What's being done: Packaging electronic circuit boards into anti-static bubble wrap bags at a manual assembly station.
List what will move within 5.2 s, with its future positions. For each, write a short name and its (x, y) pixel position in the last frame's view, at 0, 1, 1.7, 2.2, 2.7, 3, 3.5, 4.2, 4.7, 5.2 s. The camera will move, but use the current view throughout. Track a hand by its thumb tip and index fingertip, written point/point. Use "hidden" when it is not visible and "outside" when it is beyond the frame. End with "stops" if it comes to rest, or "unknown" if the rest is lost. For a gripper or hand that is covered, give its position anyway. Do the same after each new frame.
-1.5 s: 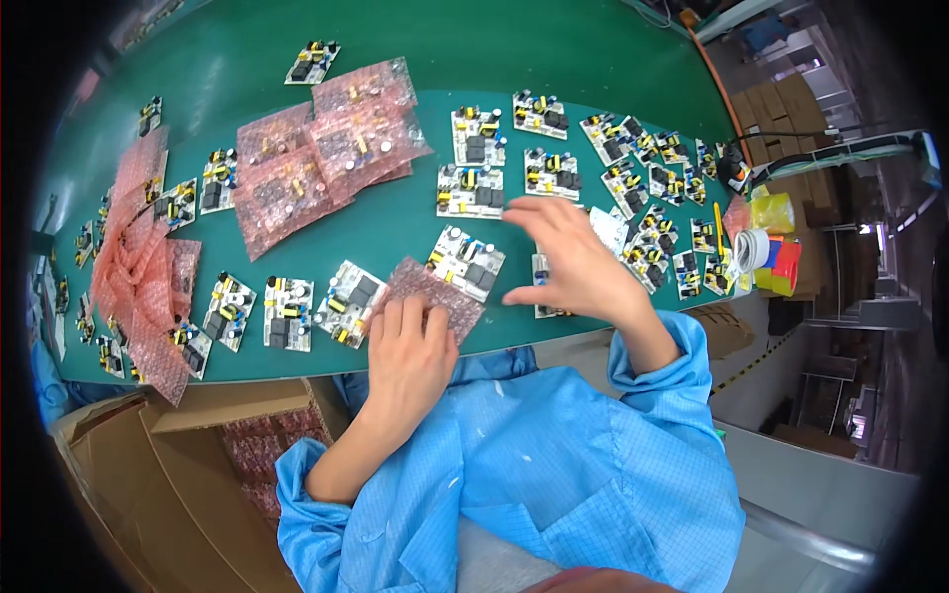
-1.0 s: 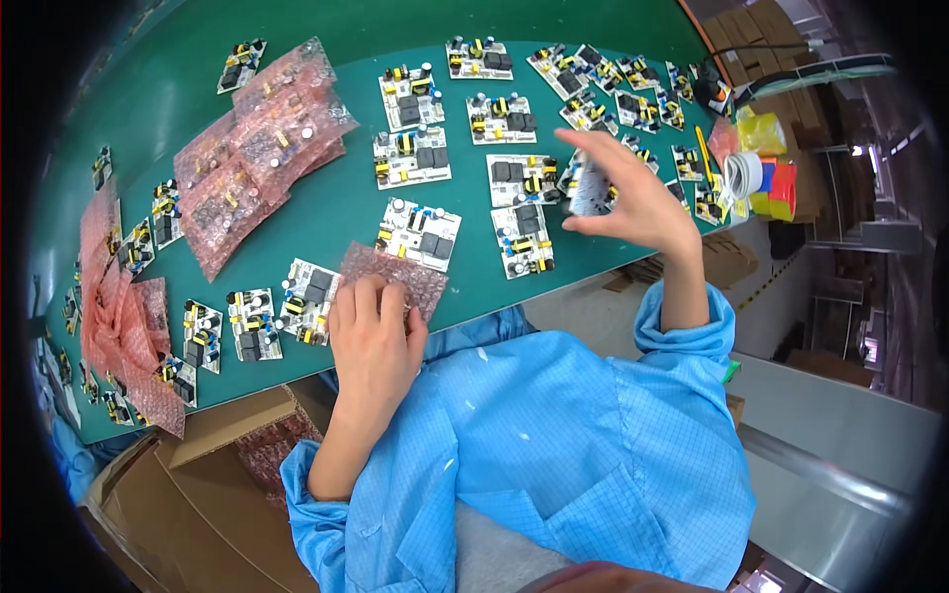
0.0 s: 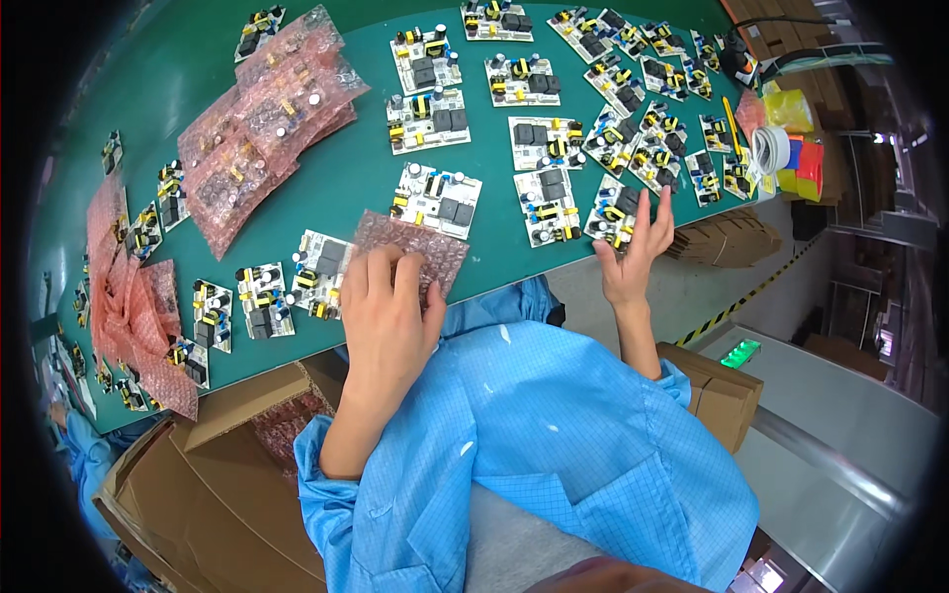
white circuit board: (436, 200) (468, 201) (481, 154) (508, 131) (463, 173) (444, 189) (415, 146) (420, 145) (460, 154) (450, 156)
pink bubble wrap bag: (409, 252) (403, 249) (390, 235) (395, 240) (390, 240) (391, 244) (389, 240) (408, 220) (422, 247) (420, 228)
left hand: (431, 288)/(419, 263) (466, 264)/(444, 250) (449, 258)/(431, 232) (439, 264)/(428, 246) (427, 234)/(416, 228) (419, 232)/(411, 230) (416, 239)/(405, 241) (462, 259)/(455, 234) (445, 232)/(437, 232) (433, 226)/(415, 226)
right hand: (592, 239)/(647, 194) (502, 212)/(438, 157) (520, 162)/(487, 116) (551, 155)/(508, 93) (495, 196)/(455, 143) (472, 210)/(442, 161) (452, 174)/(415, 117) (456, 151)/(437, 118) (503, 155)/(435, 117) (502, 157)/(442, 107)

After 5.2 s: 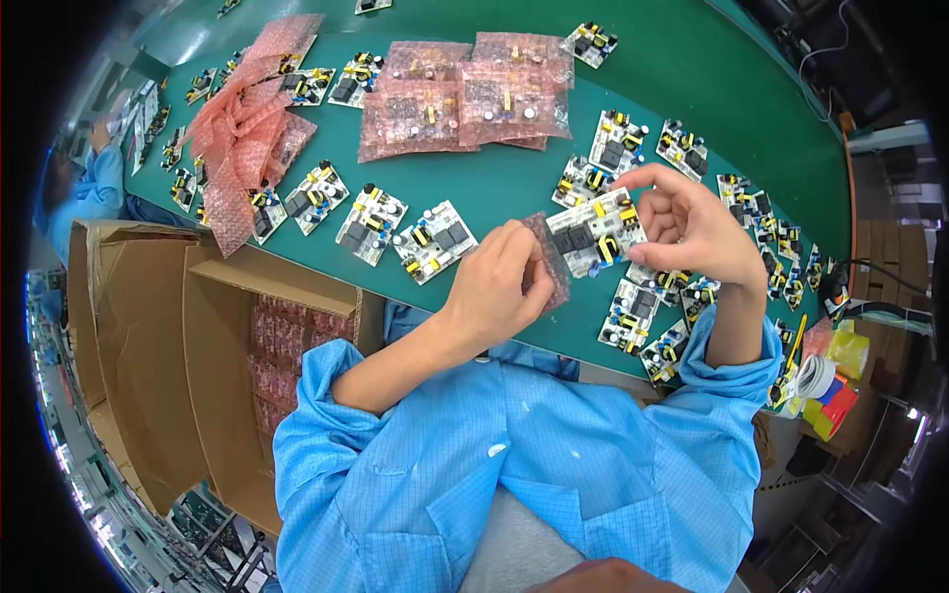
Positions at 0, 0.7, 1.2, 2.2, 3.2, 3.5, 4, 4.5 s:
white circuit board: (596, 231) (594, 219) (593, 246) (601, 175) (608, 164) (604, 166) (597, 171) (575, 159)
pink bubble wrap bag: (531, 264) (537, 255) (548, 259) (570, 174) (585, 165) (586, 167) (589, 170) (575, 159)
left hand: (541, 270)/(530, 261) (538, 258)/(526, 251) (550, 269)/(545, 264) (558, 217)/(569, 204) (602, 194)/(602, 185) (590, 182)/(593, 172) (609, 215)/(608, 202) (571, 166)/(522, 62)
right hand: (631, 259)/(613, 191) (626, 254)/(618, 180) (622, 277)/(604, 211) (614, 212)/(628, 148) (611, 206)/(637, 140) (610, 209)/(641, 145) (610, 212)/(636, 150) (619, 192)/(643, 163)

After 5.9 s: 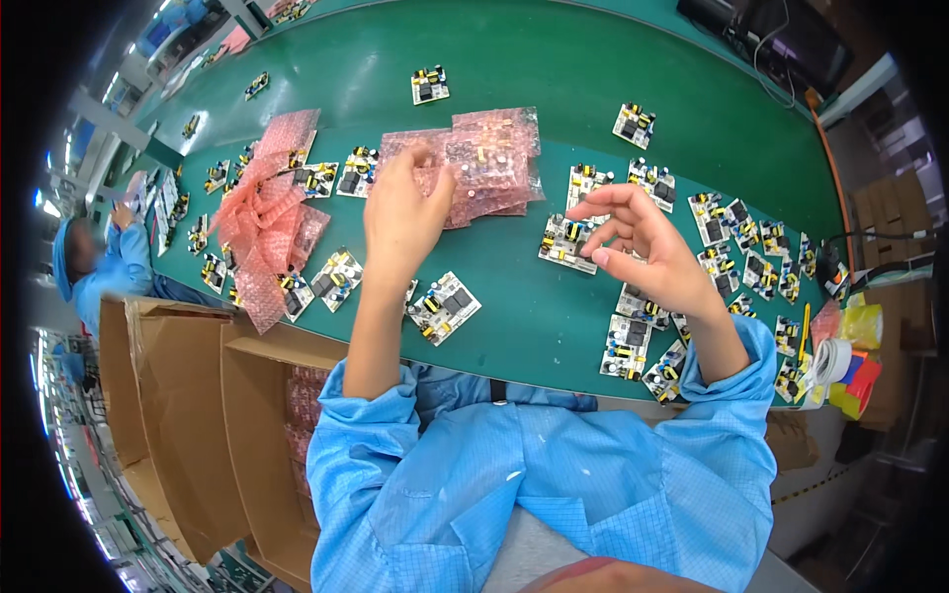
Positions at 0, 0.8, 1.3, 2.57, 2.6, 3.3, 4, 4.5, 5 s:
white circuit board: (633, 125) (647, 124) (655, 126) (625, 271) (620, 275) (592, 301) (582, 271) (585, 278) (587, 278)
pink bubble wrap bag: hidden (275, 237) (267, 223) (532, 302) (536, 301) (526, 306) stops
left hand: (448, 168)/(421, 154) (299, 226)/(275, 209) (272, 230)/(253, 211) (511, 297)/(520, 273) (516, 302)/(527, 278) (547, 317)/(546, 300) (541, 307)/(539, 300) stops
right hand: (599, 256)/(589, 199) (616, 131)/(656, 101) (638, 132)/(688, 116) (646, 306)/(613, 228) (641, 308)/(607, 233) (596, 313)/(577, 271) (605, 288)/(600, 248) (598, 275)/(595, 249) (605, 269)/(601, 242)

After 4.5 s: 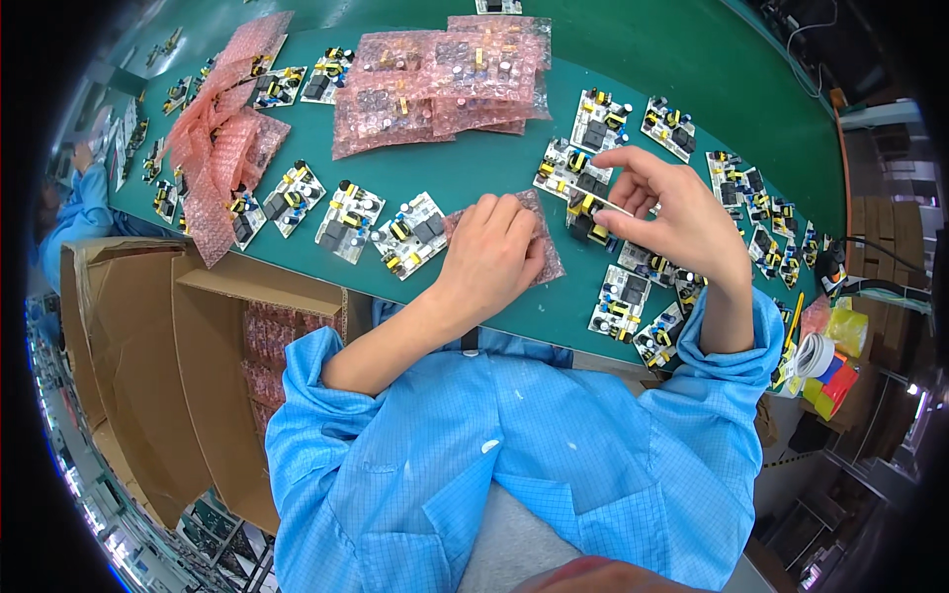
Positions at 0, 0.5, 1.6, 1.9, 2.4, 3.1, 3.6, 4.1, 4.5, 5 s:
white circuit board: (596, 218) (598, 220) (602, 204) (604, 204) (604, 204) (607, 221) (594, 207) (590, 197) (586, 207) (585, 208)
right hand: (603, 215)/(602, 185) (613, 209)/(610, 178) (617, 217)/(613, 172) (618, 220)/(612, 169) (622, 218)/(614, 174) (621, 250)/(586, 168) (624, 237)/(594, 168) (630, 224)/(605, 149) (621, 228)/(598, 167) (623, 230)/(597, 167)

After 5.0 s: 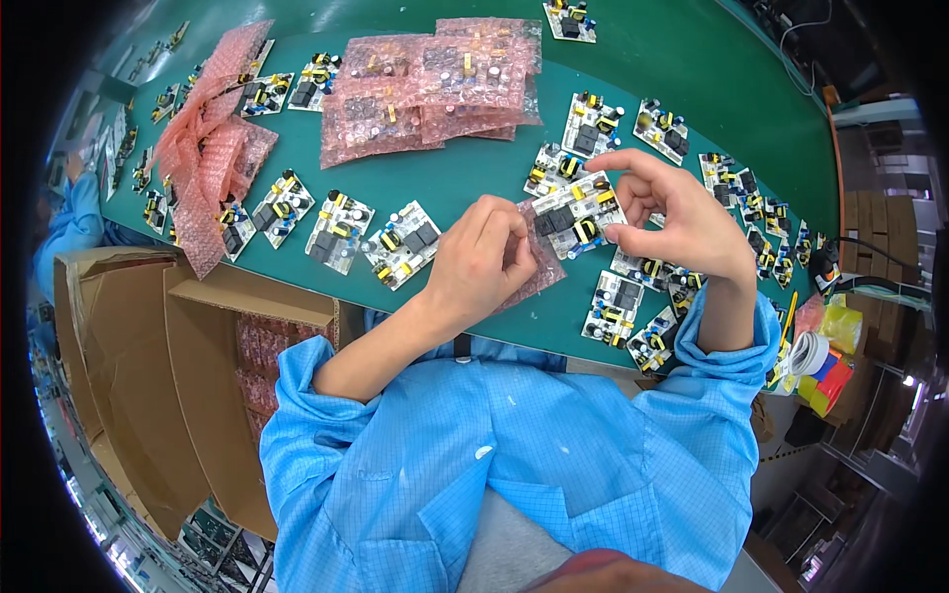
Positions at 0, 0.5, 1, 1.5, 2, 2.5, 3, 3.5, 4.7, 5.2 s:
white circuit board: (577, 215) (567, 201) (573, 212) (594, 210) (588, 219) (588, 243) (575, 236) (557, 230) (531, 246) (518, 212)
pink bubble wrap bag: (517, 254) (519, 258) (517, 260) (516, 251) (514, 238) (519, 248) (528, 250) (524, 245) (531, 246) (518, 212)
left hand: (520, 245)/(515, 233) (524, 251)/(524, 240) (525, 253)/(525, 243) (525, 250)/(522, 244) (522, 238)/(518, 231) (533, 256)/(535, 249) (535, 258)/(536, 248) (526, 251)/(526, 241) (485, 256)/(465, 181) (472, 224)/(444, 181)
right hand: (615, 237)/(589, 174) (598, 225)/(580, 162) (607, 235)/(584, 172) (628, 241)/(606, 169) (613, 255)/(610, 189) (614, 272)/(603, 212) (590, 265)/(585, 209) (564, 262)/(559, 200) (540, 292)/(537, 197) (608, 257)/(601, 160)

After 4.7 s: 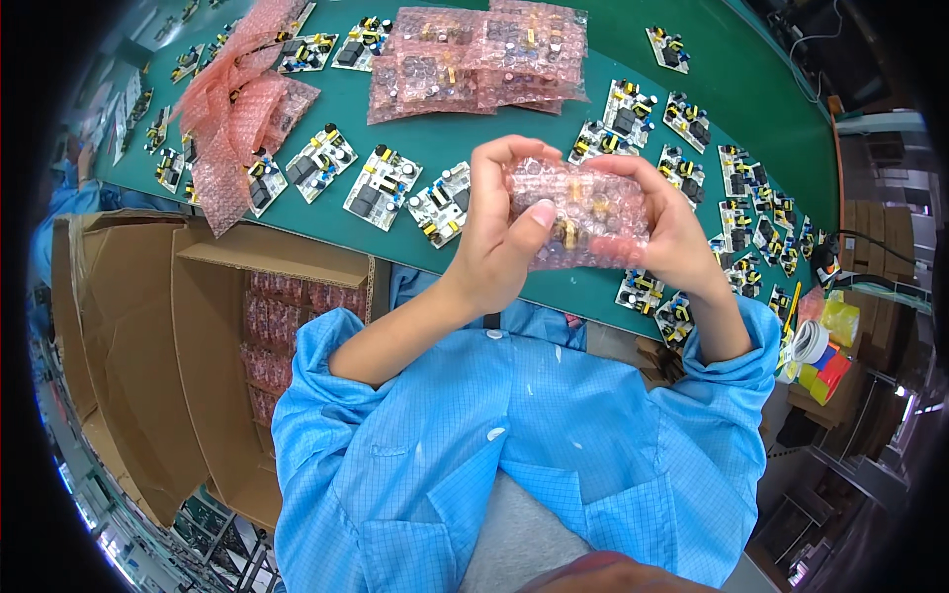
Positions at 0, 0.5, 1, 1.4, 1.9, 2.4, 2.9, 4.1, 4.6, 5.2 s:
white circuit board: (575, 213) (565, 181) (512, 141) (511, 139) (467, 109) (437, 52) (450, 38) (444, 43) stops
pink bubble wrap bag: (575, 213) (565, 181) (515, 138) (513, 138) (471, 109) (437, 52) (450, 38) (444, 43) stops
white circuit board: (667, 49) (667, 49) (667, 49) (667, 49) (667, 49) (667, 49) (667, 49) (709, 82) (679, 170) (593, 249)
pink bubble wrap bag: hidden hidden hidden hidden hidden hidden hidden (228, 160) (273, 91) (536, 150)
left hand: (552, 207)/(534, 139) (535, 181)/(507, 140) (507, 167)/(495, 118) (500, 162)/(490, 112) (464, 139)/(443, 76) (441, 30)/(415, 8) (455, 62)/(422, 26) (260, 159)/(248, 150) (282, 145)/(272, 134) (547, 209)/(555, 183)
right hand: (597, 247)/(589, 165) (661, 217)/(657, 133) (698, 467)/(698, 464) (732, 451)/(727, 466) (748, 436)/(726, 399) (810, 411)/(813, 366) (800, 525)/(812, 576) (703, 92)/(724, 89) (688, 208)/(683, 117) (591, 262)/(599, 206)

